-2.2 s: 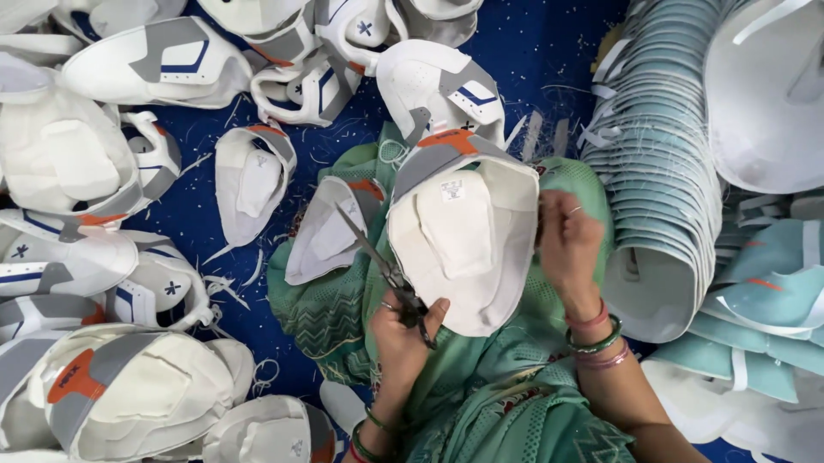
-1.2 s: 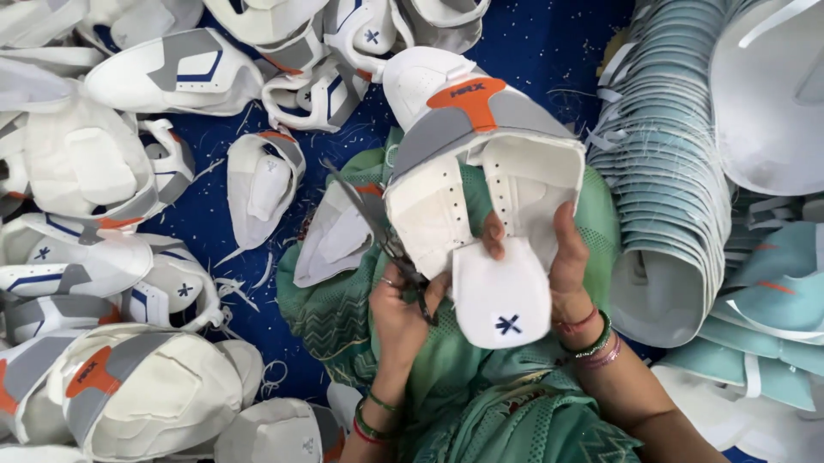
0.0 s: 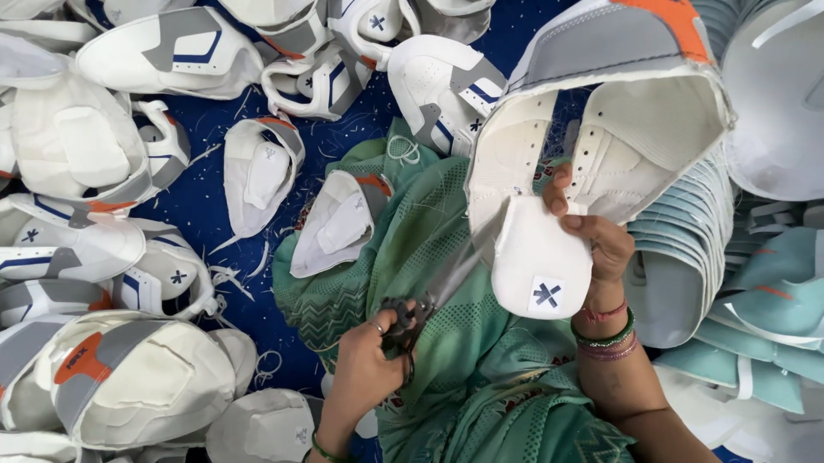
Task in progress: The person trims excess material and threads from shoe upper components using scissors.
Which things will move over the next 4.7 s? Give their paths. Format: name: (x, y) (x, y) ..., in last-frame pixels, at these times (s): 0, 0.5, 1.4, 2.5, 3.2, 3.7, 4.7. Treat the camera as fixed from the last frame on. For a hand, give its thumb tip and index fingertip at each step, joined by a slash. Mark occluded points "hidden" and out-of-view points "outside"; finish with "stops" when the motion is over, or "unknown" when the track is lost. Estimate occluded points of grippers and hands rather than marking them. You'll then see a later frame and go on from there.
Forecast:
large metal scissors: (426, 305) (423, 304) (435, 276) (301, 219) (80, 357) (318, 177) (384, 166)
white and grey shoe upper: (592, 148) (577, 140) (613, 128) (449, 225) outside stops
white and grey shoe upper: (261, 174) (261, 174) (261, 174) (261, 174) (261, 174) (261, 174) outside
left hand: (414, 345)/(409, 311) (418, 330)/(406, 319) (385, 310)/(382, 287) (377, 257)/(371, 239) (97, 344)/(106, 333) (353, 217)/(335, 214) (477, 267)/(449, 223)
right hand: (572, 228)/(562, 184) (562, 224)/(548, 185) (595, 257)/(629, 171) (514, 206)/(499, 166) (445, 216)/(437, 206) (482, 173)/(472, 169) (566, 97)/(531, 88)

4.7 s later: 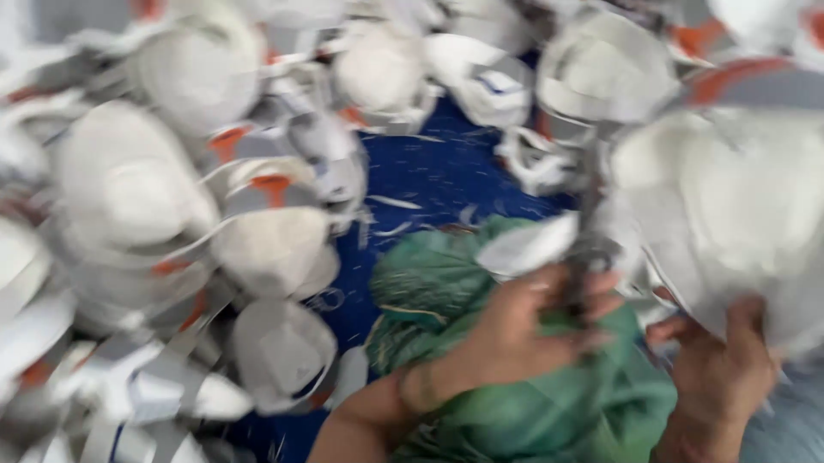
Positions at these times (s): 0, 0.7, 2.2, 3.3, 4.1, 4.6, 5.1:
large metal scissors: (590, 231) (646, 312) (494, 310) (514, 335) (522, 336) (498, 268) (560, 269)
white and grey shoe upper: (727, 206) (819, 184) (538, 329) (543, 331) (546, 330) (536, 328) (596, 353)
left hand: (599, 343)/(603, 299) (614, 373)/(638, 372) (473, 340)/(482, 308) (464, 328)/(477, 312) (470, 327)/(483, 317) (530, 306)/(509, 283) (567, 323)/(559, 301)
right hand: (744, 288)/(714, 265) outside/(815, 276) (598, 366)/(601, 356) (616, 359)/(617, 348) (618, 358)/(618, 351) (633, 333)/(651, 323) (628, 353)/(639, 331)

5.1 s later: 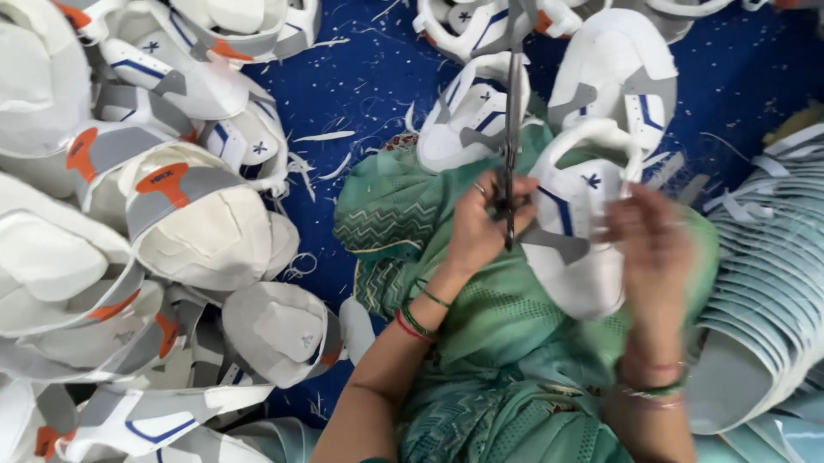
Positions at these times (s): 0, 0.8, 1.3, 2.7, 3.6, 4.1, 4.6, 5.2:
large metal scissors: (511, 148) (523, 199) (465, 197) (450, 241) (442, 193) (477, 166) (496, 202) (482, 233)
white and grey shoe upper: (582, 219) (665, 207) (565, 219) (576, 221) (578, 215) (612, 221) (638, 212) (653, 230)
left hand: (531, 208)/(518, 186) (568, 273)/(540, 219) (495, 240)/(481, 224) (397, 245)/(405, 220) (435, 237)/(429, 200) (528, 229)/(512, 210) (527, 254)/(513, 230) (468, 273)/(485, 247)
right hand: (603, 221)/(613, 192) (762, 187)/(715, 142) (607, 231)/(614, 212) (556, 217)/(551, 221) (558, 222)/(552, 226) (757, 287)/(767, 263) (752, 250)/(639, 200) (767, 242)/(643, 206)

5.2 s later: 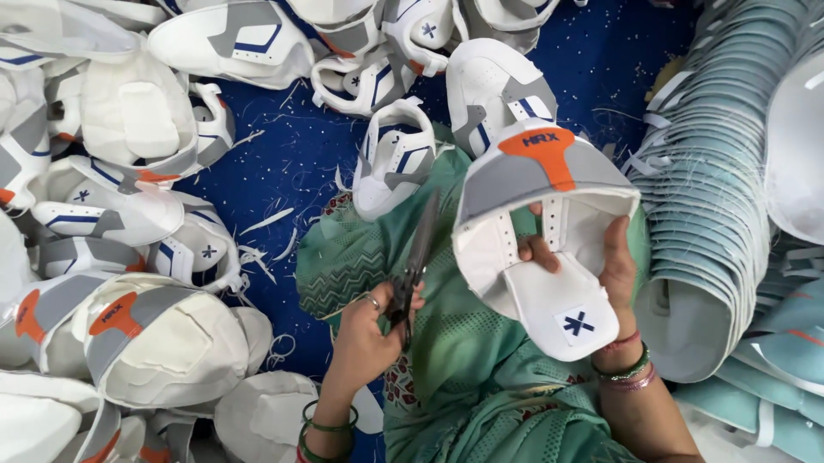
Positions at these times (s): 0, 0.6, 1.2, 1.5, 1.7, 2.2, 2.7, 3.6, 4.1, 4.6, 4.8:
large metal scissors: (411, 275) (407, 283) (410, 241) (380, 209) (349, 215) (204, 303) (67, 350) (415, 253) (412, 250) (429, 264) (441, 262)
white and grey shoe upper: (547, 229) (551, 234) (552, 162) (501, 255) (475, 245) (294, 237) hidden hidden hidden hidden hidden
white and grey shoe upper: (394, 157) (394, 157) (394, 157) (394, 157) (394, 157) (394, 157) (392, 165) (508, 236) (498, 217) stops
left hand: (410, 317)/(416, 287) (386, 335)/(392, 294) (425, 307)/(441, 285) (426, 265)/(425, 243) (416, 266)/(407, 247) (209, 306)/(216, 299) (204, 312)/(172, 309) (457, 289)/(444, 275) (426, 297)/(413, 269) (374, 276)/(380, 255) (378, 280)/(390, 261)
right hand: (634, 213)/(534, 210) (629, 204)/(542, 208) (593, 198)/(568, 168) (550, 218)/(540, 181) (541, 225)/(525, 200) (500, 223)/(481, 197) (397, 165)/(400, 137) (503, 213)/(526, 208) (500, 263)/(496, 251) (518, 242)/(519, 241) (550, 231)/(553, 230)

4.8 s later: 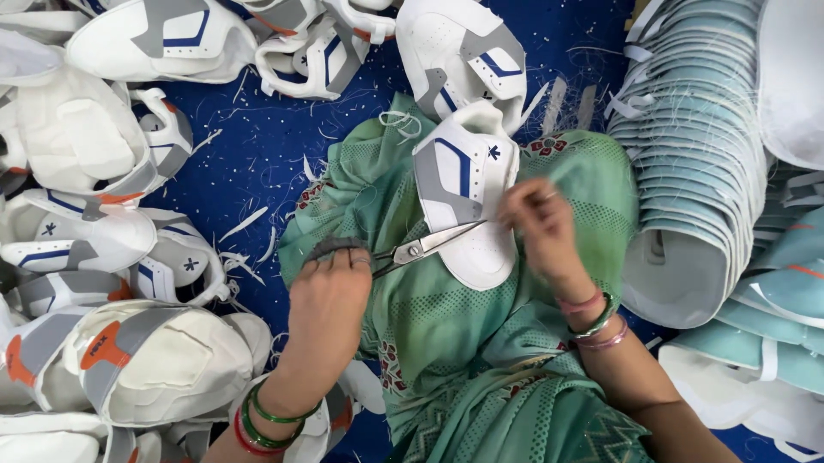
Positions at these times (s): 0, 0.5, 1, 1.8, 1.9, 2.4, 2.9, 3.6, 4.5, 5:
large metal scissors: (408, 252) (382, 245) (377, 245) (401, 244) (395, 256) (392, 240) (343, 255) (379, 220) (378, 272) (377, 268)
white and grey shoe upper: (467, 195) (456, 199) (423, 200) (458, 199) (456, 199) (455, 196) (447, 202) (457, 199) (457, 196) (448, 190)
left hand: (345, 282)/(355, 261) (358, 296)/(348, 271) (352, 294)/(342, 270) (368, 278)/(362, 242) (347, 282)/(347, 255) (340, 277)/(341, 254) (385, 297)/(359, 275) (419, 259)/(400, 249) (329, 306)/(327, 288) (366, 318)/(360, 294)
right hand: (520, 199)/(523, 197) (481, 183)/(485, 142) (461, 218)/(446, 200) (492, 204)/(491, 201) (491, 201)/(491, 202) (592, 137)/(603, 124) (429, 224)/(426, 158) (475, 218)/(470, 192) (450, 210)/(446, 211) (470, 231)/(444, 218)

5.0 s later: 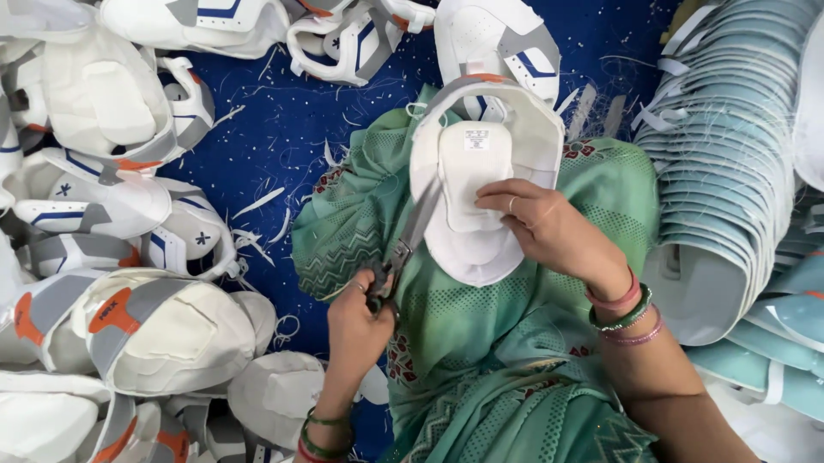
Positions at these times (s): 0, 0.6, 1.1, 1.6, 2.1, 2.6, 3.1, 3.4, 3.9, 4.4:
large metal scissors: (400, 252) (403, 252) (414, 266) (398, 167) (398, 195) (388, 235) (427, 246) (419, 231) (388, 197) (341, 198)
white and grey shoe upper: (484, 180) (483, 179) (482, 181) (500, 173) (510, 181) (559, 175) (561, 189) (547, 175) (507, 258) (472, 262)
left hand: (384, 301)/(381, 276) (361, 297)/(358, 267) (368, 308)/(370, 284) (447, 225)/(420, 220) (467, 244)/(449, 221) (439, 277)/(423, 248) (405, 299)/(414, 277) (415, 283)/(414, 265) (408, 259)/(421, 247) (408, 255)/(403, 228)
right hand: (503, 223)/(479, 207) (500, 223)/(490, 214) (491, 200)/(491, 199) (561, 303)/(556, 298) (601, 223)/(561, 189) (646, 168)/(545, 171) (668, 172)/(564, 148) (640, 152)/(567, 136) (554, 224)/(536, 187) (523, 222)/(499, 187)

